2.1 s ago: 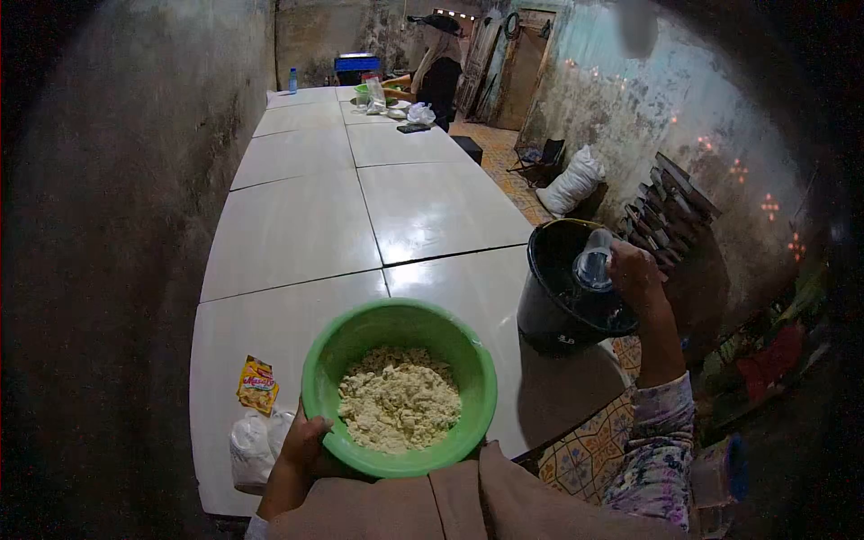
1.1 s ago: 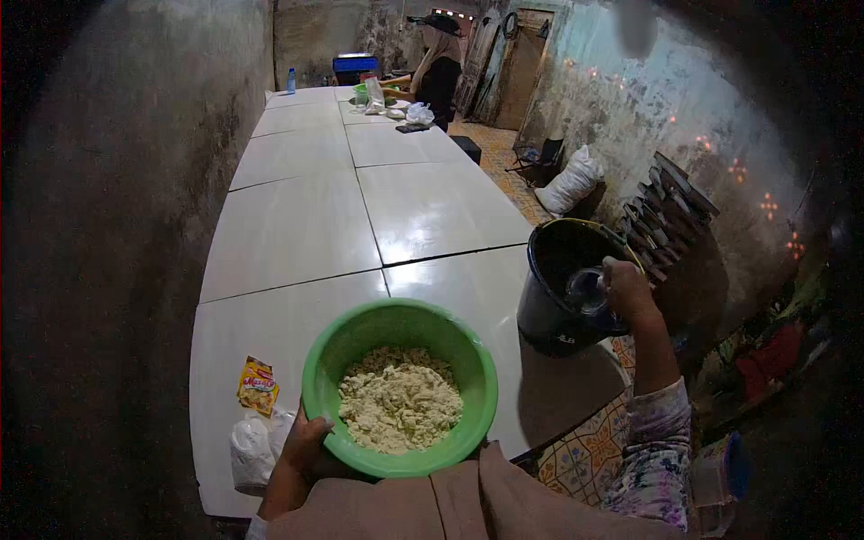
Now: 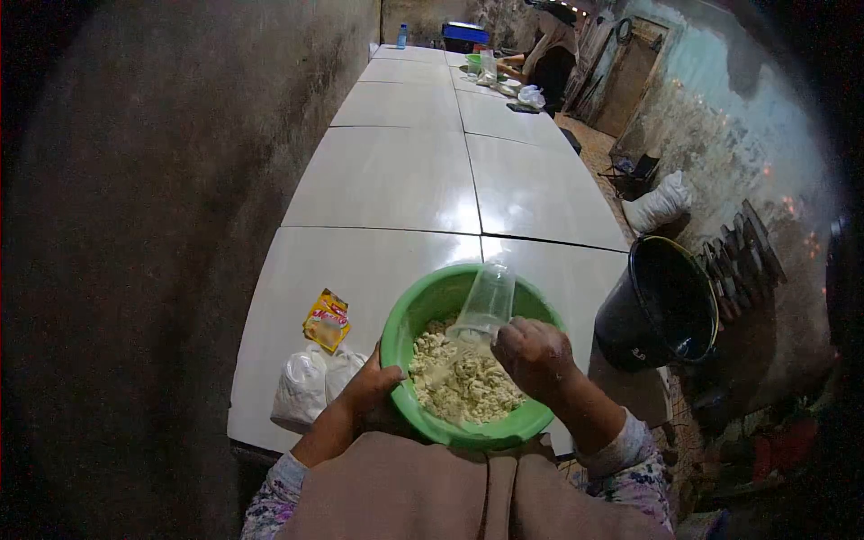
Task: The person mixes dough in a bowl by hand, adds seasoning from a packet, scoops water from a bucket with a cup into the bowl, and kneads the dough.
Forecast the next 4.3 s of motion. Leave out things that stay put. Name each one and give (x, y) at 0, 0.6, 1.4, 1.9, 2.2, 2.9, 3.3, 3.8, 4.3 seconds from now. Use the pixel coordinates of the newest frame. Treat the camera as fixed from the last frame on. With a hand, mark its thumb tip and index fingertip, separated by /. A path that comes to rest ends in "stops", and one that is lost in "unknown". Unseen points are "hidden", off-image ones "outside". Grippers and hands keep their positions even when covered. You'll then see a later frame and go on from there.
clear plastic cup: (486, 305) (568, 305) (650, 298) stops
right hand: (499, 342)/(513, 339) (600, 314)/(609, 322) (480, 338)/(481, 316) (471, 379)/(448, 360) (497, 384)/(463, 367) (463, 395)/(437, 378) (483, 353)/(481, 325) (503, 389)/(488, 360) (470, 383)/(451, 360)

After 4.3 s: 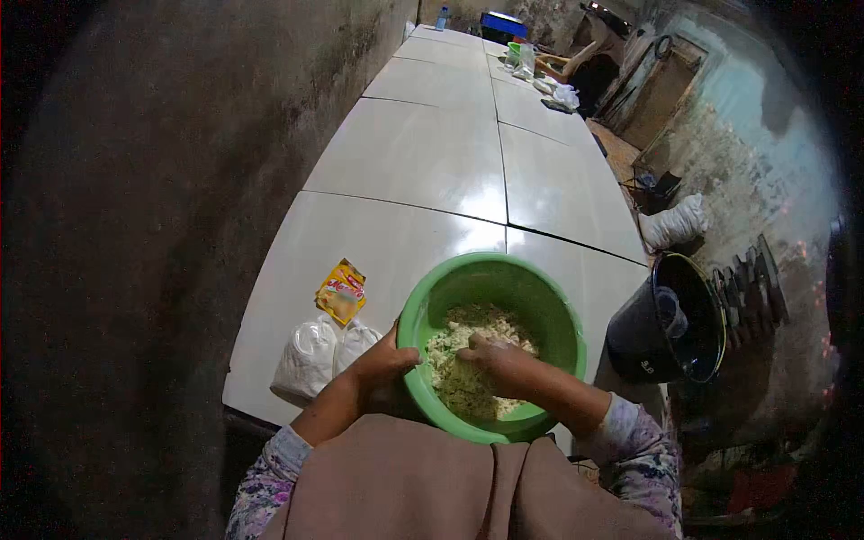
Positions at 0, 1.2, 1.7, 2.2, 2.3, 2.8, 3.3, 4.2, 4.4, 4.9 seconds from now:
right hand: (484, 373)/(467, 348) (511, 348)/(518, 329) (508, 377)/(492, 332) (509, 353)/(513, 338) (509, 353)/(516, 337) (481, 353)/(468, 332) (508, 365)/(489, 334) (495, 381)/(458, 359) (486, 351)/(478, 337) (534, 391)/(518, 368)

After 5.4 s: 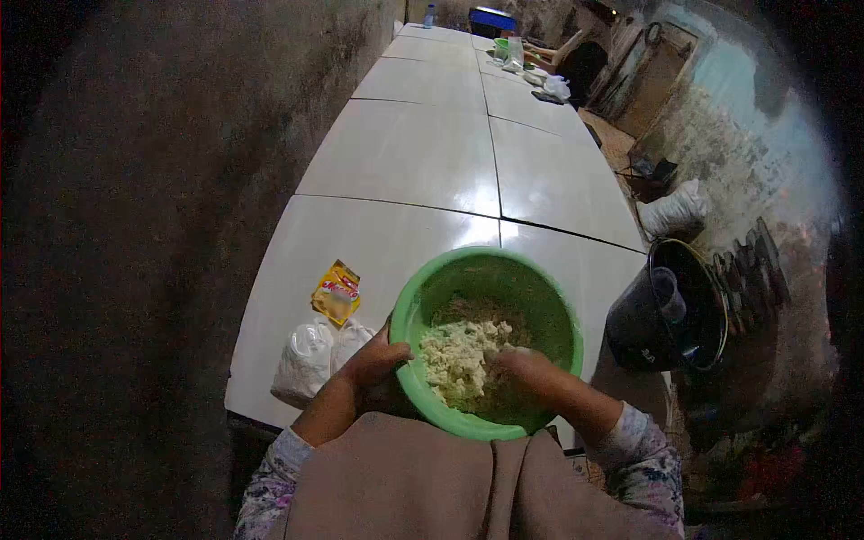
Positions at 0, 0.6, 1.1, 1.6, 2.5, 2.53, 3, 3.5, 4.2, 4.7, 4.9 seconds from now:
right hand: (495, 377)/(489, 356) (486, 360)/(466, 344) (504, 342)/(499, 309) (495, 358)/(477, 332) (496, 351)/(480, 307) (494, 353)/(477, 309) (477, 348)/(479, 327) (527, 357)/(518, 333) (499, 349)/(501, 333) (476, 352)/(453, 329) (475, 342)/(456, 330)

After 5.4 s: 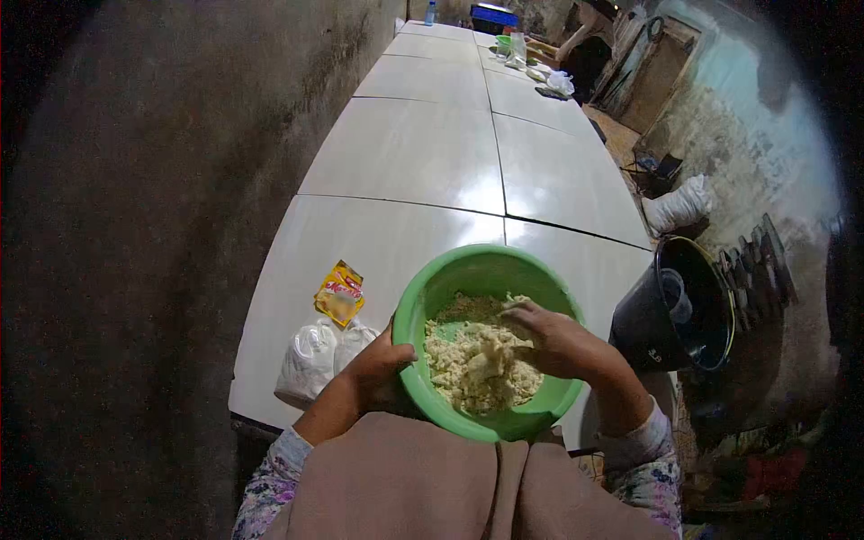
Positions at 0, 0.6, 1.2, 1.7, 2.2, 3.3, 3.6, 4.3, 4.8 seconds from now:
right hand: (516, 346)/(504, 312) (514, 343)/(510, 320) (496, 366)/(470, 331) (504, 340)/(501, 326) (469, 344)/(446, 318) (543, 372)/(518, 339) (508, 391)/(485, 364) (496, 388)/(474, 361) (500, 346)/(506, 332)

